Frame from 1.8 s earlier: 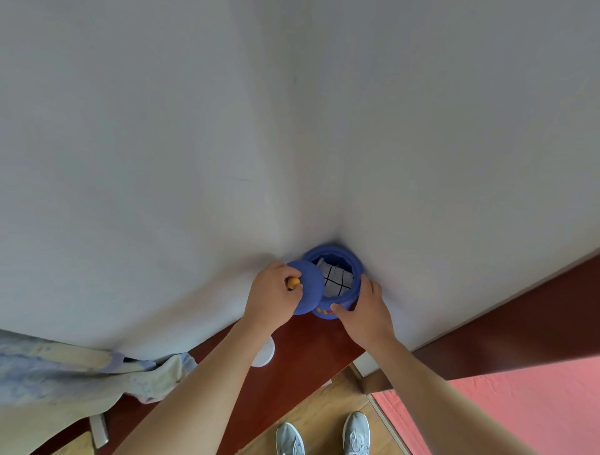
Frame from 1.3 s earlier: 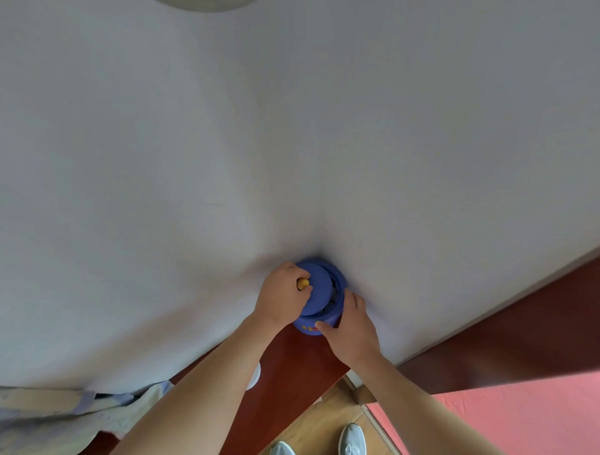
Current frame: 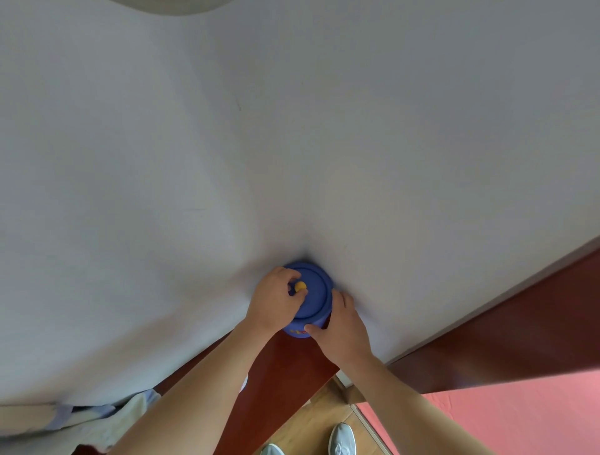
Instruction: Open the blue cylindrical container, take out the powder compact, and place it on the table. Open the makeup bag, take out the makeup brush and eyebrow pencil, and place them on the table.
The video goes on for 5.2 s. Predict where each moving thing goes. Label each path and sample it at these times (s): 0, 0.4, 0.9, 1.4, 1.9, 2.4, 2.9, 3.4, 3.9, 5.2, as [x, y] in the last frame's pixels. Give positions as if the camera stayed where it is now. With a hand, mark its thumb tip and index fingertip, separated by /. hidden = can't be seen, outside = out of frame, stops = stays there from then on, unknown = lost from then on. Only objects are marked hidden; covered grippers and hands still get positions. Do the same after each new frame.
left hand: [301, 285]/[299, 276] [291, 293]/[285, 273] [257, 316]/[252, 306] [215, 354]/[205, 327] outside outside outside unknown
right hand: [304, 326]/[326, 291] [309, 318]/[324, 289] [298, 309]/[301, 285] [304, 318]/[304, 306] [276, 398]/[283, 372] [238, 444]/[254, 441] outside outside unknown

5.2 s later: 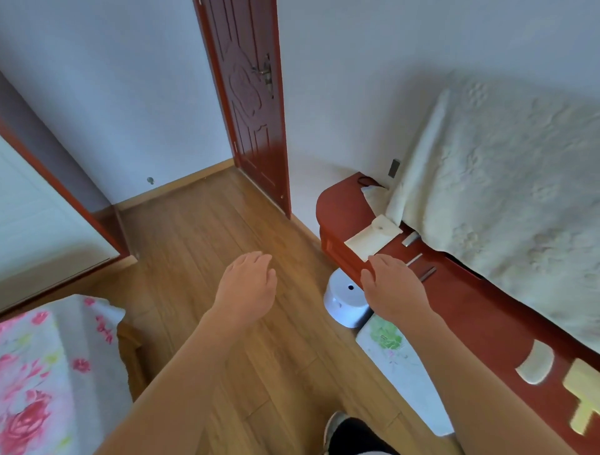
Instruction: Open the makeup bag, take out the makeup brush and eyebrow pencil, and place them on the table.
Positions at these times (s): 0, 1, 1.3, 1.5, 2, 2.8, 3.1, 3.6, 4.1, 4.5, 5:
cream makeup pouch with snap flap: [373, 237] [373, 237] [373, 237] [373, 237] [373, 237] [371, 235] [375, 223] [390, 195] [398, 190] [403, 188] [402, 180]
left hand: [271, 266]/[268, 252] [357, 186]/[359, 182] [359, 187]/[364, 185] [362, 200]/[363, 198] [372, 232]/[370, 223] [373, 234]/[372, 227] [377, 222]/[378, 214] [391, 193]/[397, 185] [396, 188]/[403, 181] [400, 185]/[408, 177] [396, 188]/[405, 177]
right hand: [372, 270]/[375, 279] [414, 208]/[418, 211] [410, 206]/[418, 206] [398, 210]/[409, 208] [378, 227]/[390, 218] [378, 229]/[389, 219] [381, 217]/[392, 208] [402, 190]/[412, 179] [415, 174]/[415, 171] [425, 168]/[423, 167] [462, 131]/[458, 132]

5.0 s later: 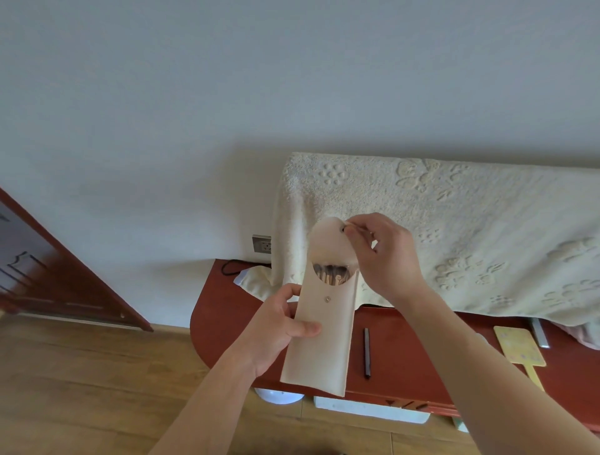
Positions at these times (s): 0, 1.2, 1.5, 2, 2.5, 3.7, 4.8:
cream makeup pouch with snap flap: [322, 321] [318, 315] [318, 314] [317, 313] [313, 312] [302, 318] [298, 311]
makeup brushes in clear sleeves: [337, 275] [327, 273] [327, 272] [329, 269] [331, 263] [339, 249] [351, 286]
left hand: [321, 333]/[314, 301] [314, 327]/[310, 296] [314, 325]/[312, 295] [312, 324]/[310, 293] [309, 321]/[307, 292] [297, 328]/[296, 298] [297, 326]/[294, 295]
right hand: [352, 228]/[347, 230] [330, 263]/[329, 248] [329, 267]/[328, 257] [333, 257]/[334, 256] [332, 246]/[334, 235] [356, 212]/[357, 211] [361, 245]/[357, 237]

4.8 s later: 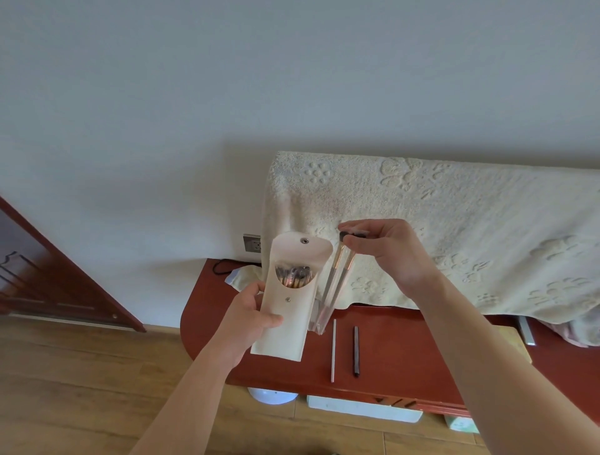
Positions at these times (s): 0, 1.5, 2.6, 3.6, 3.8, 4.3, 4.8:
cream makeup pouch with snap flap: [285, 309] [287, 292] [287, 285] [309, 315] [306, 318] [308, 312] [309, 310]
makeup brushes in clear sleeves: [335, 282] [325, 311] [341, 314] [379, 352] [380, 357] [375, 361] [372, 366]
left hand: [283, 323]/[280, 293] [295, 270]/[301, 267] [293, 274]/[294, 270] [302, 316]/[299, 310] [297, 321]/[294, 317] stops
right hand: [345, 242]/[341, 234] [318, 265]/[317, 263] [340, 272]/[338, 272] [380, 312]/[377, 312] [381, 316]/[378, 317] [377, 320]/[374, 322] [370, 322]/[369, 321]

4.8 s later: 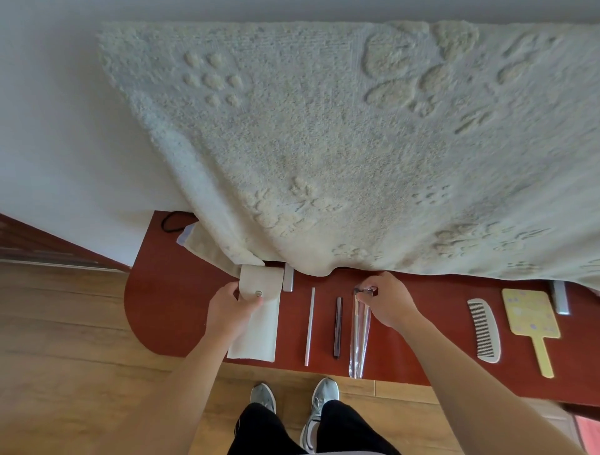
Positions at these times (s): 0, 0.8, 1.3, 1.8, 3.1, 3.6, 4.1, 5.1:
thin pale pink makeup brush: [309, 326] [309, 326] [309, 326] [309, 326] [306, 319] [286, 339] [265, 345] [250, 332]
small clear brush cap: hidden hidden hidden hidden [316, 283] [291, 308] [261, 317] [262, 295]
left hand: [262, 293]/[254, 290] [262, 295]/[255, 286] [255, 296]/[232, 279] [310, 308]/[298, 290] [304, 322]/[310, 311] [277, 346]/[284, 339] [260, 348]/[257, 347] [234, 336]/[235, 334]
right hand: [358, 292]/[357, 289] [357, 291]/[362, 277] [356, 293]/[359, 276] [360, 306]/[362, 284] [330, 297]/[334, 282] [292, 297]/[287, 295] [261, 307]/[256, 308] [268, 280]/[266, 281]

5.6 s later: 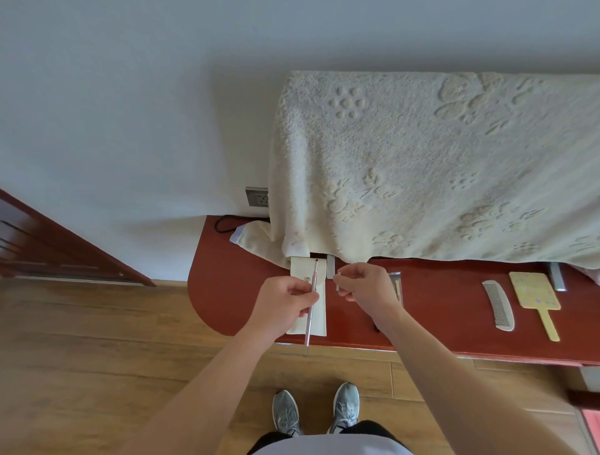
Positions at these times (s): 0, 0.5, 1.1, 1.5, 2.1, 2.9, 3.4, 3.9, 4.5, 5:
thin pale pink makeup brush: [311, 304] [308, 300] [306, 305] [310, 303] [342, 304] [356, 310] [358, 309] [363, 279] stops
small clear brush cap: [337, 284] [337, 314] [334, 321] [333, 320] [333, 320] [333, 320] [333, 320] [333, 320] [333, 320] hidden
dark eyebrow pencil: [376, 327] [376, 327] [376, 327] [376, 327] [376, 327] [376, 327] [376, 327] [376, 327] [377, 295] [381, 285]
left hand: [316, 294]/[316, 293] [312, 291]/[313, 290] [310, 294]/[311, 294] [313, 292]/[314, 292] [348, 293]/[344, 289] [357, 300]/[354, 296] [360, 297]/[356, 292] [381, 294]/[377, 287] [381, 299]/[379, 286] [388, 291]/[386, 280]
right hand: [336, 276]/[338, 275] [335, 303]/[336, 300] [334, 311]/[335, 307] [333, 311]/[336, 306] [374, 301]/[377, 294] [417, 305]/[420, 293] [422, 303]/[425, 292] [432, 302]/[434, 294] [448, 311]/[452, 303] [408, 272]/[408, 268]

